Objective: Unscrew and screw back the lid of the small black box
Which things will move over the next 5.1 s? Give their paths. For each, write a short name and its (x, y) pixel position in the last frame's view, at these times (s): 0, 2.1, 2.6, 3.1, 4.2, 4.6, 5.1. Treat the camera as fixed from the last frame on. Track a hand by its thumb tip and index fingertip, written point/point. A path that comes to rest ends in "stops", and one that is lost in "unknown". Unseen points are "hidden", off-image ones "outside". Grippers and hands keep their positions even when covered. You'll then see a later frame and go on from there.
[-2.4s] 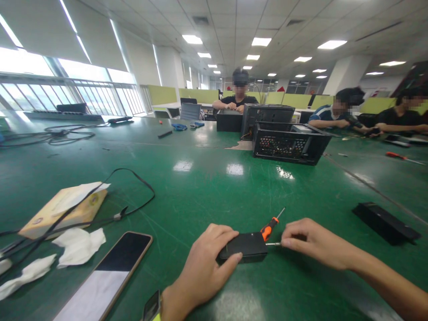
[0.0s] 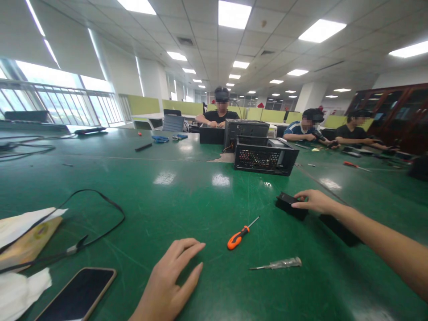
small black box with lid: (341, 231) (341, 231) (341, 231) (341, 231) (227, 301) (228, 297) (227, 297)
left hand: (198, 264)/(206, 247) (197, 266)/(207, 253) (198, 264)/(206, 248) (199, 261)/(193, 272) outside/(227, 296) outside/(228, 292) outside/(227, 289)

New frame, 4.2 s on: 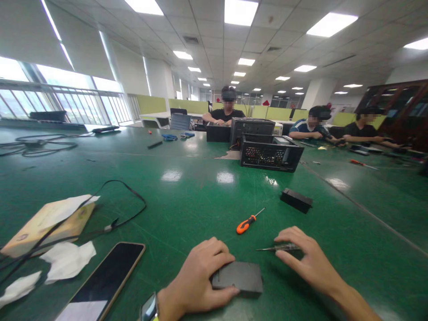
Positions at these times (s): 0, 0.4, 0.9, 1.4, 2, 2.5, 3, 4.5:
orange and black screwdriver: (249, 222) (249, 222) (249, 222) (249, 222) (246, 224) (271, 222) (262, 226) (254, 244)
left hand: (238, 292)/(238, 266) (241, 292)/(239, 263) (239, 294)/(238, 261) (243, 310)/(238, 263) (238, 291)/(237, 262) stops
right hand: (277, 254)/(274, 247) (257, 299)/(251, 262) (257, 296)/(251, 265) (287, 244)/(283, 228) (252, 230)/(242, 218) (279, 211)/(274, 191) (265, 221)/(257, 202) (254, 236)/(253, 229)

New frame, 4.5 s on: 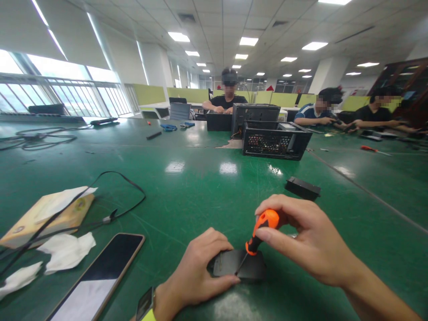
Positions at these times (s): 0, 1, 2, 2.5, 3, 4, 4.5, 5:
orange and black screwdriver: (257, 240) (271, 222) stops
clear-handled tester screwdriver: (286, 236) (286, 236) (294, 259) (282, 262) (286, 262) (269, 260) (287, 258) hidden
left hand: (242, 283)/(237, 256) (241, 280)/(236, 254) (241, 275)/(239, 251) (241, 278)/(235, 255) (242, 282)/(237, 254) (236, 282)/(234, 256) (232, 272)/(233, 253) (233, 275)/(233, 254)
right hand: (257, 230)/(256, 222) (283, 233)/(282, 222) (296, 278)/(304, 280) (282, 269)/(289, 280) (288, 271)/(284, 268) (269, 265)/(266, 264) (290, 258)/(293, 264) (250, 279)/(250, 261)

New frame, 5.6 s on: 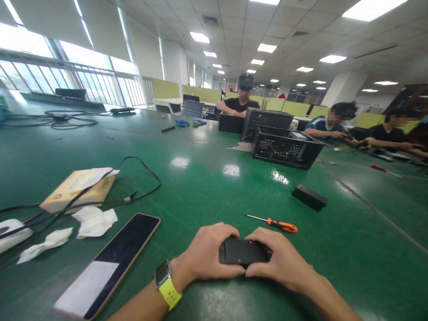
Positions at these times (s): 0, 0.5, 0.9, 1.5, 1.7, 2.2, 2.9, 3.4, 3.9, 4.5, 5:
small black box with lid: (310, 198) (310, 198) (310, 198) (310, 198) (310, 198) (310, 198) (309, 197) (244, 231) (239, 237) stops
small black box with lid: (244, 253) (246, 252) (352, 215) (364, 226) (363, 227) (363, 228) (367, 223) stops
orange and black screwdriver: (277, 224) (277, 224) (277, 224) (277, 224) (277, 224) (277, 224) (277, 224) (277, 224) (277, 227) (288, 207) (286, 213)
left hand: (242, 273)/(240, 244) (243, 270)/(243, 239) (236, 241)/(236, 216) (232, 234)/(235, 220) (233, 235)/(236, 223) (232, 235)/(235, 227) (234, 237)/(238, 228) (238, 242)/(234, 215) (238, 245)/(235, 227) (235, 242)/(233, 228) (239, 244)/(234, 225)
right hand: (243, 276)/(243, 247) (249, 269)/(246, 250) (344, 220)/(355, 222) (357, 227)/(365, 227) (356, 227)/(367, 230) (354, 222)/(370, 227) (308, 197)/(325, 189) (244, 239)/(245, 219) (285, 228)/(285, 228) (295, 207)/(287, 207) (291, 213)/(287, 216)

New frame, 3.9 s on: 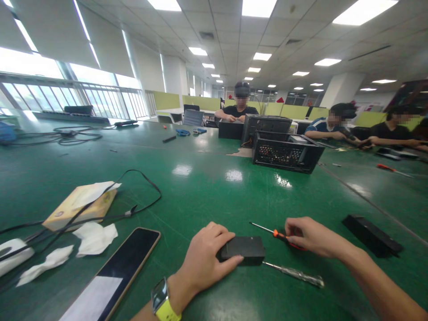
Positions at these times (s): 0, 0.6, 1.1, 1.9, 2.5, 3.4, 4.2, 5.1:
orange and black screwdriver: (282, 237) (292, 216) (290, 223) (290, 228) (284, 224) (279, 239) (293, 240) (288, 242)
right hand: (290, 238)/(290, 238) (298, 216)/(291, 216) (294, 223)/(291, 226) (294, 226)/(293, 230) (290, 225)/(284, 217) (287, 234)/(285, 238) (300, 244)/(298, 238) (306, 279)/(304, 280)

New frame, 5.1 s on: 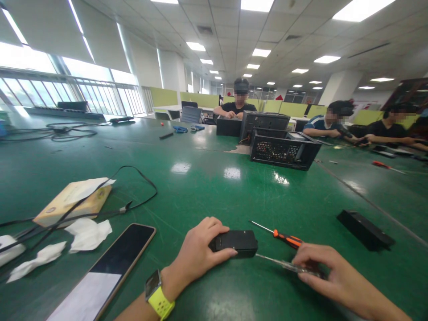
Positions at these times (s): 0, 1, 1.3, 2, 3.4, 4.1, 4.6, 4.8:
small black box with lid: (235, 243) (233, 244) (234, 244) (234, 244) (231, 244) (251, 283) (321, 224) (343, 223)
clear-handled tester screwdriver: (292, 267) (292, 256) (288, 253) (280, 250) (284, 254) (283, 263) stops
left hand: (235, 252)/(231, 233) (233, 250)/(230, 234) (234, 251)/(230, 234) (235, 254)/(234, 235) (233, 254)/(231, 236) (257, 309)/(258, 268) (235, 250)/(236, 238) (234, 247)/(235, 238)
right hand: (299, 273)/(297, 274) (296, 260)/(290, 261) (294, 258)/(284, 253) (285, 246)/(284, 254) (292, 261)/(286, 264) (263, 320)/(254, 264) (325, 225)/(333, 223) (338, 219)/(355, 224)

